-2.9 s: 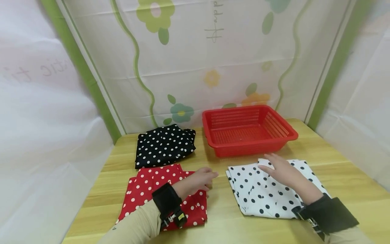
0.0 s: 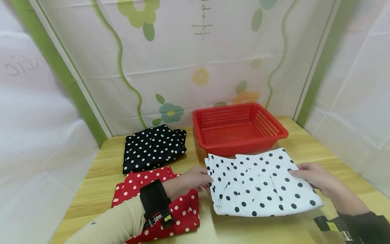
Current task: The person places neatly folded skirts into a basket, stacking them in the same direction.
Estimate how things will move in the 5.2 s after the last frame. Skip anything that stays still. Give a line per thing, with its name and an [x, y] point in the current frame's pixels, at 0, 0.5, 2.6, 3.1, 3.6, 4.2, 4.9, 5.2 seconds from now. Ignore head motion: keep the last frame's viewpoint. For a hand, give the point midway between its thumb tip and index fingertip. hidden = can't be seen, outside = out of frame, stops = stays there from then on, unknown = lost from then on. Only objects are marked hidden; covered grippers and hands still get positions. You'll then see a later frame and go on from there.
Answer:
white skirt with black polka dots: [260, 184] [261, 181] [253, 153] [250, 148] [251, 148] [250, 147] stops
left hand: [215, 182] [213, 179] [209, 153] [206, 149] stops
right hand: [294, 174] [297, 172] [288, 141] unknown

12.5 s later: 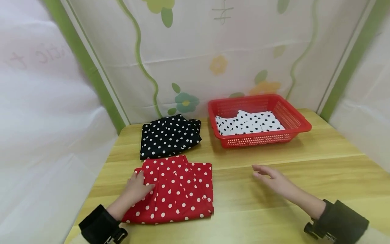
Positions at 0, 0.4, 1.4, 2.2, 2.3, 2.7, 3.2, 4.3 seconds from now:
red skirt with white polka dots: [172, 192] [171, 191] [210, 191] [242, 190] [244, 191] [250, 190] [259, 183] [266, 160]
left hand: [148, 182] [140, 189] [171, 187] [202, 184] [204, 183] [208, 178] [211, 168] [214, 148]
right hand: [254, 171] [250, 173] [270, 173] unknown

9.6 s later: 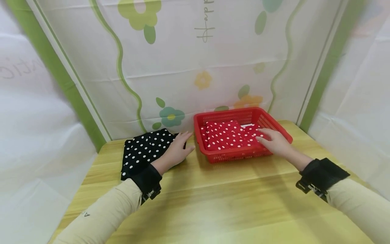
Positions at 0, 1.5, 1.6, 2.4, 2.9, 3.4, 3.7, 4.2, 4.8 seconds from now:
black skirt with white polka dots: [151, 150] [151, 150] [151, 150] [156, 161] [157, 169] [159, 177] [161, 182] [165, 192] [172, 200]
left hand: [194, 141] [160, 163] [160, 164] [158, 175] [161, 184] [163, 194] [165, 199] [167, 210] [177, 220]
right hand: [258, 135] [258, 171] [258, 172] [255, 175] [254, 177] [250, 178] [250, 180] [249, 180] [247, 182]

